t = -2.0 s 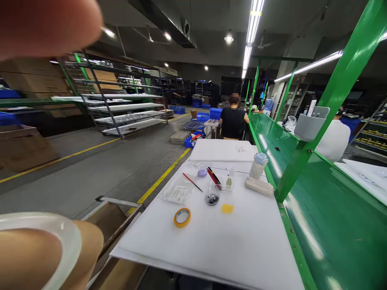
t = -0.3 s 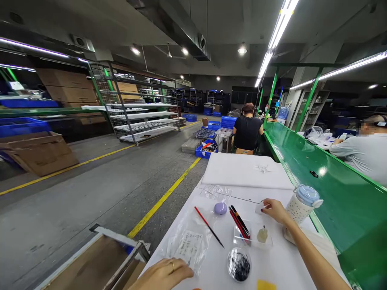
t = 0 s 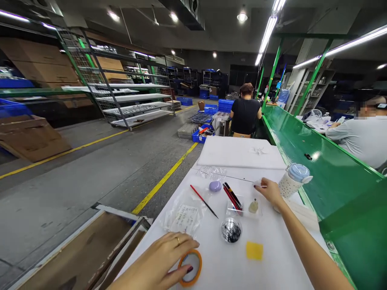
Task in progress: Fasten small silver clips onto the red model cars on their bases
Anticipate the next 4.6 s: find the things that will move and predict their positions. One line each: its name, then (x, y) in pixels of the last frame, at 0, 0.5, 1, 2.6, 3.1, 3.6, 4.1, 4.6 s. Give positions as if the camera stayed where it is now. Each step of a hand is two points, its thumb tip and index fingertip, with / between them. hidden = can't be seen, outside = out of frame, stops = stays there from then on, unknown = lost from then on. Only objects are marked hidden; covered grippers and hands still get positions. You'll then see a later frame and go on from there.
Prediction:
small white squeeze bottle: (258, 191) (284, 258) (273, 257) (252, 184) stops
clear zip bag with handwritten label: (184, 217) (184, 217) (184, 217) (184, 217) (184, 217) (184, 217) (184, 209) (165, 194)
left hand: (187, 266)/(200, 252) (201, 231)/(206, 231) (197, 233)/(201, 235) unknown
right hand: (255, 183)/(258, 186) (272, 246)/(282, 260) (265, 248)/(281, 263) (255, 176)/(258, 178) (192, 193)/(199, 188) (200, 200)/(206, 194) (200, 199)/(206, 194) (183, 201)/(187, 194)

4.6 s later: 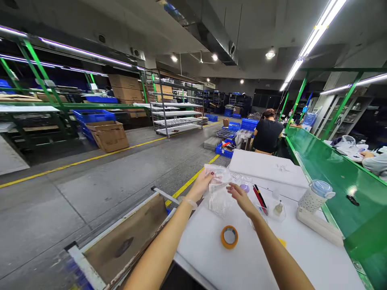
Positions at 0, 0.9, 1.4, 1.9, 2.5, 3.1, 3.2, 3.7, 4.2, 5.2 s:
clear zip bag with handwritten label: (218, 180) (273, 190) (279, 199) (313, 254) (305, 251) (314, 265) (314, 264) (306, 274) outside outside
left hand: (217, 170)/(218, 170) (274, 161)/(271, 154) (293, 174)/(287, 166) (316, 227)/(325, 232) (335, 256)/(328, 261) (386, 289)/(330, 267) (375, 271)/(326, 262) (319, 235)/(304, 229) outside (385, 289)/(360, 279)
right hand: (227, 189)/(227, 186) (309, 243)/(307, 224) (316, 241)/(307, 217) (325, 233)/(311, 229) (335, 249)/(328, 249) (349, 259)/(338, 271) (351, 262)/(340, 275) (338, 287)/outside outside outside

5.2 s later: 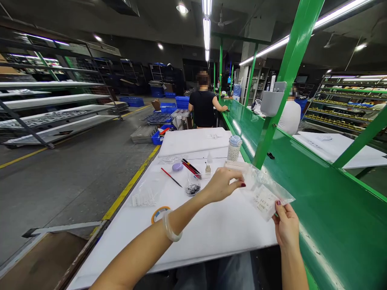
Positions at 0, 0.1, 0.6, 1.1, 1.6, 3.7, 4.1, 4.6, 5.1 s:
clear zip bag with handwritten label: (266, 196) (265, 197) (265, 197) (258, 187) (253, 188) (248, 181) (248, 180) (242, 177) (238, 177)
left hand: (248, 184)/(242, 186) (244, 187)/(238, 188) (240, 197)/(237, 195) (236, 186)/(235, 184) (235, 190)/(235, 189) unknown
right hand: (276, 201)/(274, 198) (277, 200)/(276, 198) (276, 197)/(271, 194) (267, 191)/(265, 185) (266, 185)/(262, 182) (269, 183)/(269, 182) (267, 180)/(267, 180) (260, 172)/(258, 173) (250, 169)/(248, 170)

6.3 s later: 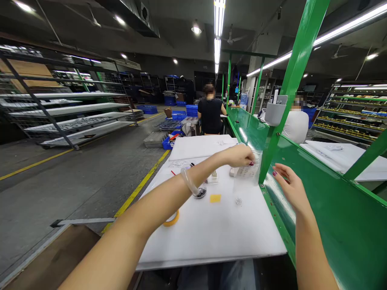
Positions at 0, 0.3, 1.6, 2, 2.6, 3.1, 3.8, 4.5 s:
clear zip bag with handwritten label: (245, 169) (242, 175) (237, 203) (231, 205) (220, 208) (208, 212) (213, 216) (224, 202)
clear zip bag of small silver parts: hidden hidden (161, 196) (161, 196) (179, 166) (207, 179) (206, 186) (208, 200)
left hand: (255, 148)/(253, 151) (259, 147)/(252, 149) (170, 178)/(168, 174) (171, 175)/(170, 172) (172, 169)/(167, 169) (200, 189)/(200, 191) (202, 190)/(203, 197) (203, 193)/(198, 201)
right hand: (274, 173)/(274, 167) (257, 153)/(254, 154) (248, 193)/(246, 199) unknown

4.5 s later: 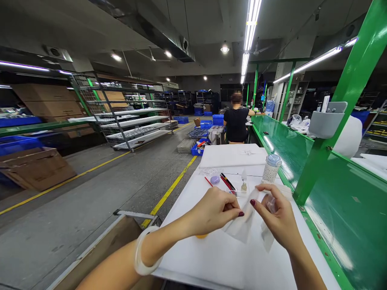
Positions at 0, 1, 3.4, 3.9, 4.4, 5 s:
clear zip bag with handwritten label: (268, 230) (270, 270) (262, 205) (224, 199) (229, 190) outside
clear zip bag of small silver parts: (243, 219) (241, 233) hidden hidden hidden (238, 197)
round clear dish of dark clips: hidden hidden (229, 205) (202, 190) stops
left hand: (243, 214)/(238, 222) (264, 236)/(250, 234) unknown
right hand: (253, 199)/(256, 198) (250, 214)/(255, 235) (232, 200)/(236, 196) (205, 188)/(210, 185) (195, 180)/(205, 184) (247, 234)/(234, 242)

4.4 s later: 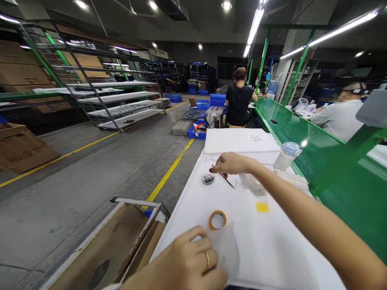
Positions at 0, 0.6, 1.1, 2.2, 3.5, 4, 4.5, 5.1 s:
clear zip bag with handwritten label: (254, 185) outside (305, 282) (307, 271) (305, 244) (299, 238) (300, 240) (320, 263)
clear zip bag of small silver parts: hidden (279, 201) (275, 212) (260, 202) (256, 191) (255, 187) (256, 188) (258, 182)
right hand: (211, 172)/(223, 177) (287, 242)/(261, 242) (295, 227)/(285, 224) (288, 219)/(281, 214) (279, 195)/(277, 200) (279, 193)/(274, 194) (283, 195)/(277, 195) (347, 227)/(333, 214)

